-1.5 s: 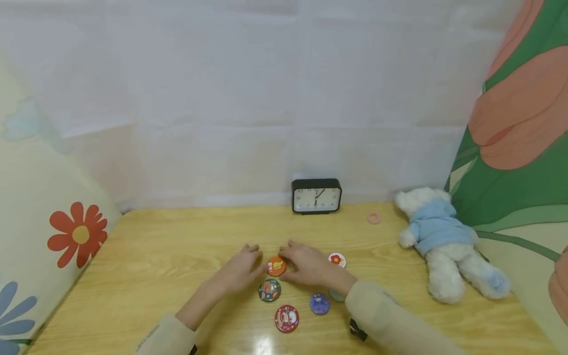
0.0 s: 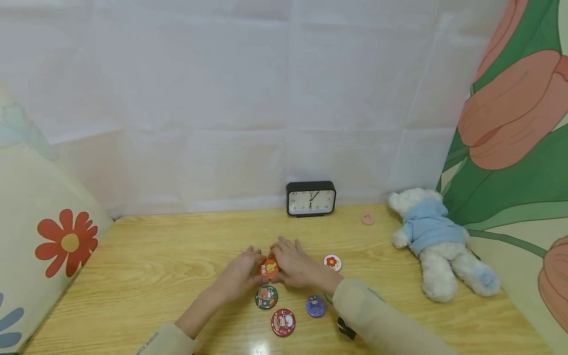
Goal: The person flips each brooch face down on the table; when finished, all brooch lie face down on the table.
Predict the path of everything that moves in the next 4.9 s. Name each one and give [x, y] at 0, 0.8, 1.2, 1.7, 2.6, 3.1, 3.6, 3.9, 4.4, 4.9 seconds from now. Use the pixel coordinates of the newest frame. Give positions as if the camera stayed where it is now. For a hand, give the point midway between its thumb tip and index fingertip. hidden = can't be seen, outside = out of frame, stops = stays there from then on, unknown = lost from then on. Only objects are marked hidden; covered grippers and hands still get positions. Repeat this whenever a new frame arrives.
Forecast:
orange round brooch: [270, 268] [266, 235] [267, 234] [264, 229] [267, 235] [267, 239] [265, 243] [265, 247] [264, 254] [262, 265]
left hand: [250, 265] [246, 235] [247, 233] [244, 230] [248, 233] [250, 239] [248, 243] [248, 247] [247, 254] [245, 264]
right hand: [252, 265] [251, 234] [249, 234] [248, 230] [252, 234] [252, 233] [249, 240] [250, 244] [250, 249] [246, 262]

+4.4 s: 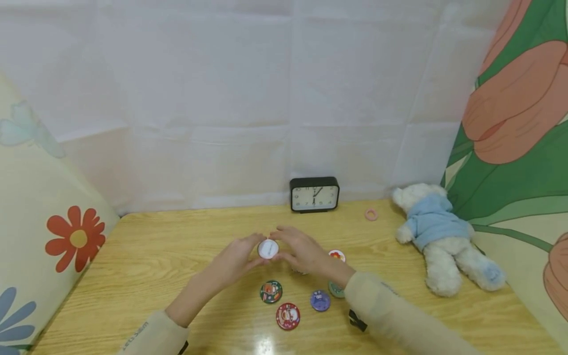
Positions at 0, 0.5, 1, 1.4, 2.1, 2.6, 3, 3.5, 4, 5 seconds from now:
orange round brooch: [268, 249] [266, 260] [266, 263] [266, 264] hidden hidden hidden hidden [268, 265] [268, 265]
cream brooch with silver back: [301, 265] [301, 265] [301, 265] [301, 265] [301, 265] [302, 263] [302, 263] [300, 253] [297, 237] [295, 230]
left hand: [251, 250] [249, 259] [248, 262] [248, 261] [267, 253] [274, 258] [274, 260] [277, 253] [273, 238] [273, 230]
right hand: [254, 245] [250, 258] [251, 260] [252, 260] [282, 256] [284, 263] [283, 264] [280, 253] [279, 237] [280, 230]

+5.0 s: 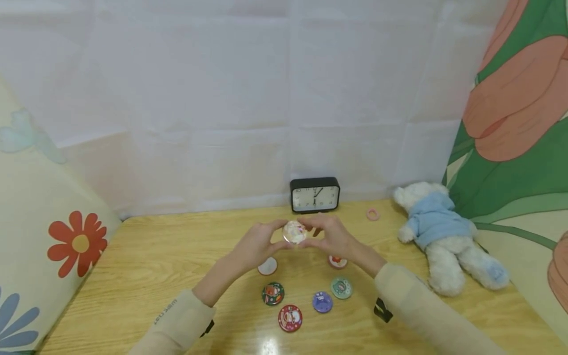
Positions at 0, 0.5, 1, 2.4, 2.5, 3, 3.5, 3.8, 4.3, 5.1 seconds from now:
cream brooch with silver back: [295, 232] [294, 227] [293, 225] [294, 236] [294, 236] [293, 241] [296, 250] [298, 254] [295, 257] [295, 258]
left hand: [273, 232] [272, 229] [271, 227] [274, 237] [274, 237] [273, 241] [275, 250] [274, 251] [273, 254] [297, 251]
right hand: [281, 232] [280, 226] [282, 226] [279, 227] [279, 231] [279, 237] [279, 245] [282, 249] [279, 252] [305, 248]

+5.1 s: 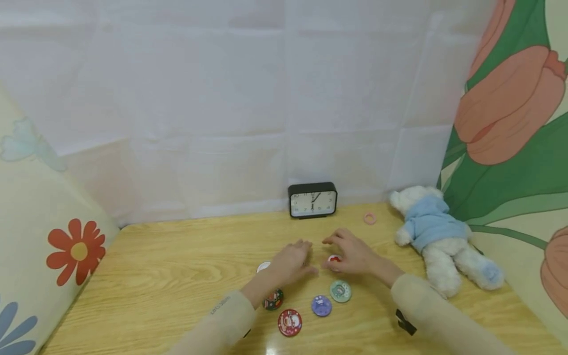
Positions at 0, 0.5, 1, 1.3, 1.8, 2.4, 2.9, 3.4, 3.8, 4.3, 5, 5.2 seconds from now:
white brooch with red flower: [335, 260] [336, 261] [334, 261] [332, 264] [328, 256] [322, 247] [323, 232] [323, 223] [323, 218] [320, 219] [325, 224] [324, 228]
left hand: [296, 255] [305, 260] [306, 265] [307, 266] [307, 259] [302, 247] [302, 230] [302, 223] [303, 219] [301, 219] [304, 223] [304, 227]
right hand: [304, 252] [312, 259] [315, 261] [312, 263] [308, 258] [305, 246] [304, 231] [306, 222] [306, 217] [307, 219] [311, 222] [311, 224]

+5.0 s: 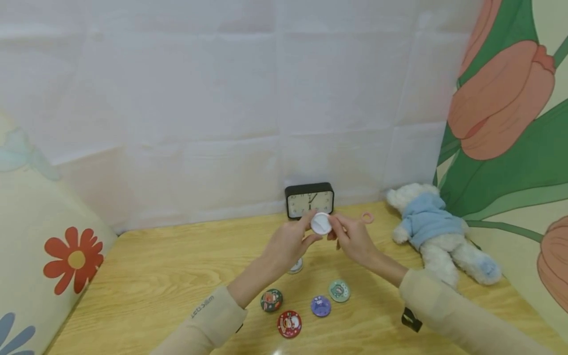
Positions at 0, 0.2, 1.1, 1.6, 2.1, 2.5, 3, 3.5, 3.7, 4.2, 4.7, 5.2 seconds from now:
white brooch with red flower: [321, 224] [321, 227] [321, 239] [329, 245] [336, 253] stops
dark green patterned brooch: [272, 300] [272, 300] [272, 300] [272, 300] [272, 300] [272, 300] [272, 300] [273, 302] [272, 301] [271, 301] [272, 303] [271, 282]
left hand: [301, 223] [301, 228] [300, 239] [295, 245] [275, 254] [247, 274] [247, 294] [247, 301] [249, 300] [250, 302] [251, 304] [251, 284]
right hand: [308, 223] [308, 225] [303, 238] [311, 244] [319, 253] [311, 252] [268, 281] [257, 298] [258, 300] [255, 302] [256, 305] [255, 284]

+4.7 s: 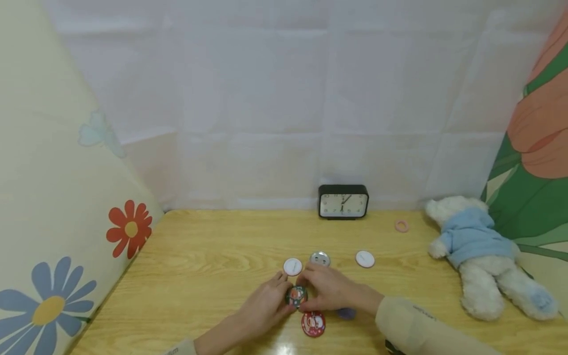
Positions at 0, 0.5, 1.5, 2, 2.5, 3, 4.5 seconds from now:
dark green patterned brooch: [296, 296] [298, 276] [295, 253] [297, 249] [296, 259] [296, 267] [296, 300]
left hand: [276, 294] [278, 275] [277, 254] [276, 249] [280, 257] [278, 267] [279, 296]
right hand: [281, 295] [282, 276] [280, 253] [285, 252] [282, 255] [281, 265] [281, 294]

